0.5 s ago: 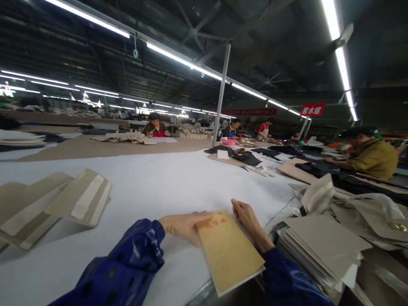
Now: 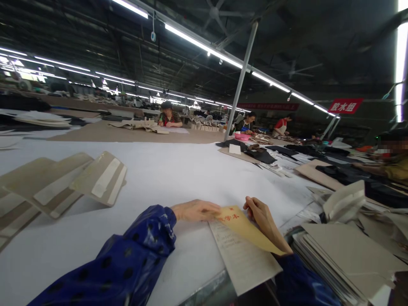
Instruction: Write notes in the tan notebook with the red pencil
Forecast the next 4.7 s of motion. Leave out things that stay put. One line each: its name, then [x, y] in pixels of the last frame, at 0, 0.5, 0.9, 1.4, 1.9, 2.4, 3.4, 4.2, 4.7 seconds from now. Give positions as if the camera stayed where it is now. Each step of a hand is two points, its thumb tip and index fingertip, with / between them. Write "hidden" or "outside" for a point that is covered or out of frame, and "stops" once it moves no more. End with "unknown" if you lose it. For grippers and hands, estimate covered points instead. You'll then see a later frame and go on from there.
tan notebook: [244, 245] [233, 229] [231, 228] [231, 228] [231, 227] [232, 228] [215, 205] stops
red pencil: hidden [218, 213] [218, 213] [218, 213] [218, 213] [217, 214] [251, 205] [252, 205] [257, 209]
left hand: [217, 220]/[220, 218] [216, 200]/[211, 208] [215, 198]/[213, 202] [214, 197]/[210, 206] [215, 197]/[209, 208] [215, 196]/[209, 207] [204, 188]/[202, 198] stops
right hand: [245, 197]/[245, 207] [250, 195]/[247, 208] [244, 197]/[247, 208] [243, 196]/[250, 213] [244, 197]/[249, 211] [236, 207]/[227, 205] [229, 212]/[235, 216] [225, 210]/[234, 215] [229, 210]/[239, 217]

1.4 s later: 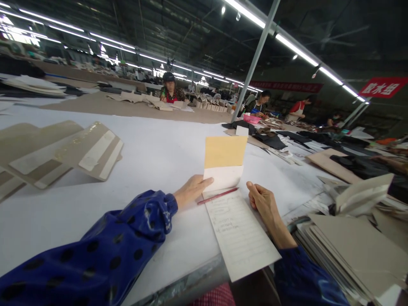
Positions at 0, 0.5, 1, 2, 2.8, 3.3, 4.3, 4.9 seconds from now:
tan notebook: [231, 212] [231, 212] [232, 213] [215, 188] stops
red pencil: [218, 196] [218, 196] [217, 198] [260, 193] [260, 192] [265, 197] [267, 191] [270, 197]
left hand: [216, 179]/[210, 189] [216, 179]/[209, 190] [216, 179]/[209, 190] [205, 169]/[202, 179] [205, 169]/[201, 181] [206, 168]/[199, 180] [206, 168]/[201, 180] [206, 169]/[203, 180]
right hand: [248, 181]/[254, 199] [249, 182]/[254, 197] [239, 192]/[229, 189] [231, 198]/[238, 202] [227, 195]/[236, 201] [232, 195]/[242, 203] [233, 189]/[241, 197] [231, 194]/[242, 202]

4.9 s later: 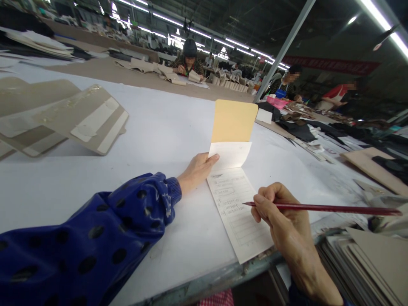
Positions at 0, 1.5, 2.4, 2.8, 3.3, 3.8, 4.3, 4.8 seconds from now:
red pencil: [321, 208] [313, 215] [292, 212] [287, 212] [287, 215] [305, 212] [292, 213] [288, 213]
right hand: [255, 192]/[268, 206] [253, 200]/[266, 210] [237, 208]/[250, 214] [236, 210]/[247, 214] [234, 212]/[245, 216] [251, 200]/[264, 210] [237, 208]/[250, 214] [237, 210]/[248, 215]

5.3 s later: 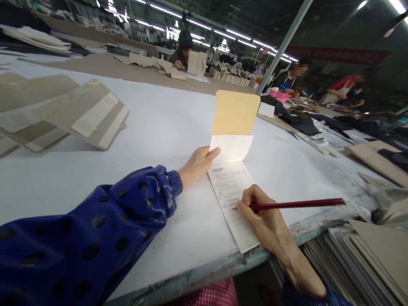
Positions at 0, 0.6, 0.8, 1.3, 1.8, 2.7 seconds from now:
red pencil: [291, 205] [296, 201] [296, 202] [291, 204] [291, 204] [294, 166]
right hand: [239, 202]/[249, 207] [245, 199]/[255, 206] [244, 199]/[255, 205] [241, 201]/[250, 207] [241, 200]/[250, 206] [276, 176]/[274, 179]

